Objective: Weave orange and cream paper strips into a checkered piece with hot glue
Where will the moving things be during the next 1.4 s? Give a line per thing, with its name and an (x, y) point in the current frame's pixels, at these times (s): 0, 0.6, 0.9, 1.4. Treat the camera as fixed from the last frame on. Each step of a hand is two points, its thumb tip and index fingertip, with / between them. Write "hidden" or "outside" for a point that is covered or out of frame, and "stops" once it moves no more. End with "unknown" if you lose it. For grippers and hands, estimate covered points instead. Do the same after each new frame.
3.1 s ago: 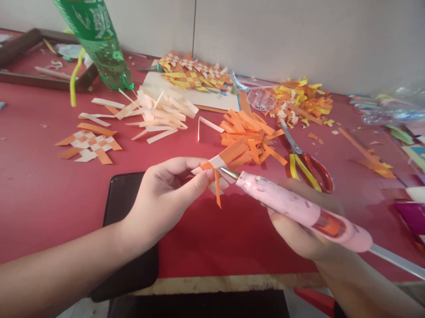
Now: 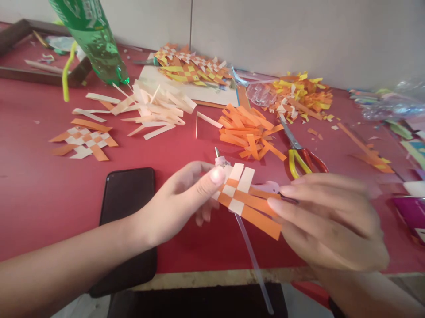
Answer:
orange and cream woven paper piece: (240, 195) (236, 187) (237, 186) (239, 197)
left hand: (225, 169)/(224, 176) (238, 197)/(233, 193) (232, 187)/(230, 193) (239, 205)/(232, 206)
right hand: (271, 197)/(268, 201) (253, 197)/(267, 171) (253, 192)/(265, 169) (255, 192)/(258, 176)

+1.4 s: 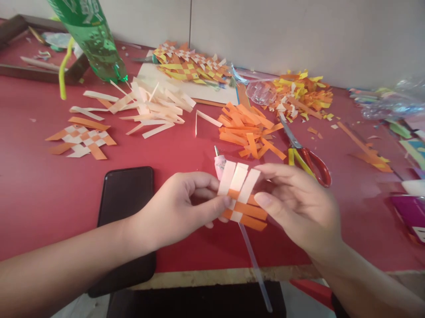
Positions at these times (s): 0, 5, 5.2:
orange and cream woven paper piece: (239, 196) (210, 154) (210, 154)
left hand: (238, 205)/(232, 205) (209, 165)/(211, 168) (208, 164)/(211, 169)

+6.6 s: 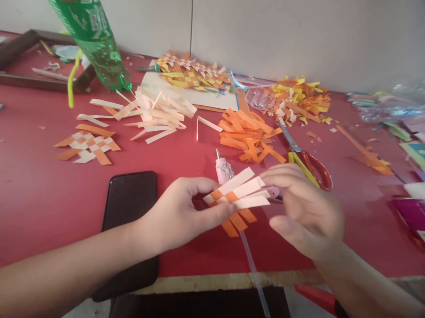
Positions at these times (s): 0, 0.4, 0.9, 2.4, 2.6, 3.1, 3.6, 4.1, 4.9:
orange and cream woven paper piece: (234, 198) (234, 204) (234, 206) (241, 192) (242, 192) (219, 165) (209, 160) (212, 168) (218, 181)
pink hot glue gun: (227, 175) (227, 175) (227, 175) hidden hidden (238, 195) (329, 178) (341, 172) (344, 170)
scissors with yellow and red handles: (299, 156) (299, 156) (299, 156) (299, 156) (299, 156) (299, 156) (299, 156) (299, 156) (296, 194)
left hand: (236, 206)/(224, 215) (245, 218)/(235, 219) (243, 217)/(234, 221) (240, 210)/(233, 193) (239, 208)/(234, 196) (215, 170)/(205, 177) (204, 160)/(194, 168) (207, 166)/(204, 169) (211, 174)/(207, 181)
right hand: (266, 215)/(260, 186) (255, 209)/(255, 215) (253, 210)/(252, 214) (251, 212)/(239, 209) (254, 212)/(241, 213) (261, 200)/(240, 180) (358, 188)/(340, 170) (343, 177)/(328, 164) unknown

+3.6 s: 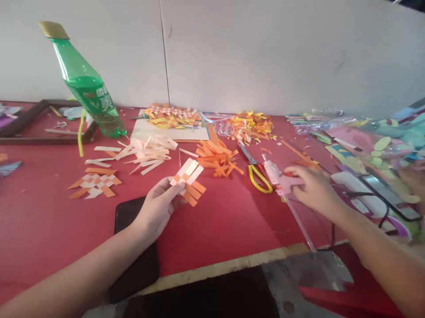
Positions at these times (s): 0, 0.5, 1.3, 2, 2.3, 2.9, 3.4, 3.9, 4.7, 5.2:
orange and cream woven paper piece: (188, 181) (192, 186) (196, 195) (198, 197) (200, 197) (200, 198) (198, 205) (197, 205) (196, 208) (198, 209)
scissors with yellow and red handles: (255, 170) (255, 170) (252, 195) (248, 231) (248, 230) (249, 229) (250, 241) (247, 238) (249, 244) (250, 235)
left hand: (185, 182)/(179, 188) (188, 185)/(187, 188) (191, 191)/(190, 196) (196, 196)/(194, 201) (198, 198)/(198, 201) (198, 200)/(200, 201) (195, 197)/(195, 205) (197, 198)/(196, 207) (197, 200)/(192, 210) (197, 200)/(192, 210)
right hand: (296, 184)/(284, 173) (286, 178)/(277, 170) unknown

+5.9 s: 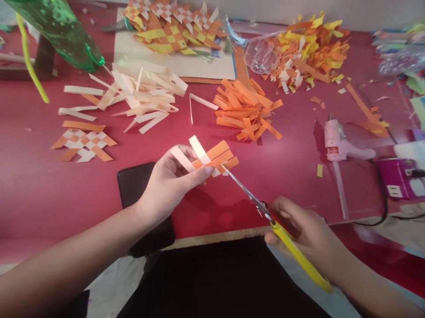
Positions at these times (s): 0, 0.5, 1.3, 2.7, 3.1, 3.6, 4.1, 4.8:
orange and cream woven paper piece: (206, 160) (206, 161) (205, 163) (203, 165) (206, 168) (204, 164) (209, 165) (214, 171)
scissors with yellow and red handles: (273, 222) (269, 215) (271, 223) (267, 220) (268, 221) (271, 216) (278, 170) (259, 149)
left hand: (213, 167)/(199, 161) (213, 168)/(195, 160) (215, 169)/(202, 165) (215, 171)/(190, 171) (218, 174)/(194, 170) (210, 163)/(196, 158) (215, 171)/(211, 167) (220, 176)/(221, 168)
right hand: (257, 231)/(276, 226) (255, 227)/(274, 217) (256, 229)/(279, 228) (248, 228)/(275, 226) (250, 227)/(276, 225) (255, 221)/(277, 219) (285, 176)/(286, 161) (238, 170)/(240, 157)

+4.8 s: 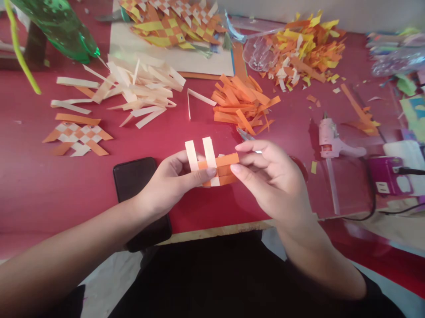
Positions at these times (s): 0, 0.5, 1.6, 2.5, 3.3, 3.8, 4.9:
orange and cream woven paper piece: (211, 166) (213, 170) (203, 150) (201, 151) (203, 155) (206, 159) (211, 164)
scissors with yellow and red handles: (256, 144) (256, 144) (273, 165) (260, 203) (259, 202) (262, 202) (279, 166)
left hand: (217, 171)/(218, 163) (219, 175)/(222, 166) (206, 157)/(200, 169) (207, 159)/(200, 165) (211, 163)/(198, 171) (215, 168)/(203, 175) (214, 170)/(207, 172)
right hand: (234, 165)/(237, 152) (226, 171)/(231, 166) (281, 184)/(287, 175) (257, 213)/(270, 203) (256, 211)/(270, 205) (258, 211)/(273, 201) (290, 176)/(288, 160)

